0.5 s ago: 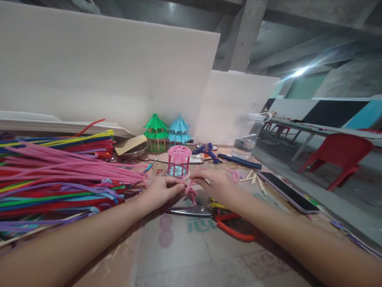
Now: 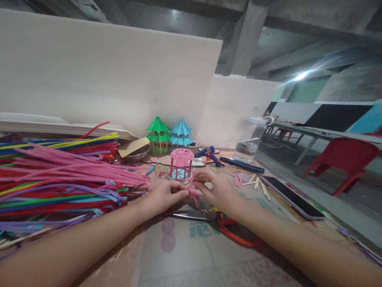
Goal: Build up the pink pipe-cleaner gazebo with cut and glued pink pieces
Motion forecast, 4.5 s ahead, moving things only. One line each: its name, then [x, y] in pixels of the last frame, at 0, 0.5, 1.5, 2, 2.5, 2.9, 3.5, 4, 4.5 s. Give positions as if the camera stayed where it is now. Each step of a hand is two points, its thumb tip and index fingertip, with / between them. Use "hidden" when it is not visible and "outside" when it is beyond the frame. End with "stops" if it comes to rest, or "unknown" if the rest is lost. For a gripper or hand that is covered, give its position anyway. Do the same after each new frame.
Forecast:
right hand: [194, 182]/[192, 179] [189, 189]/[188, 191] [189, 188]/[192, 192] [190, 189]/[193, 193] [190, 188]/[187, 188] [191, 188]/[193, 189] [195, 184]/[190, 176] [201, 180]/[197, 172] [239, 226]/[217, 211]

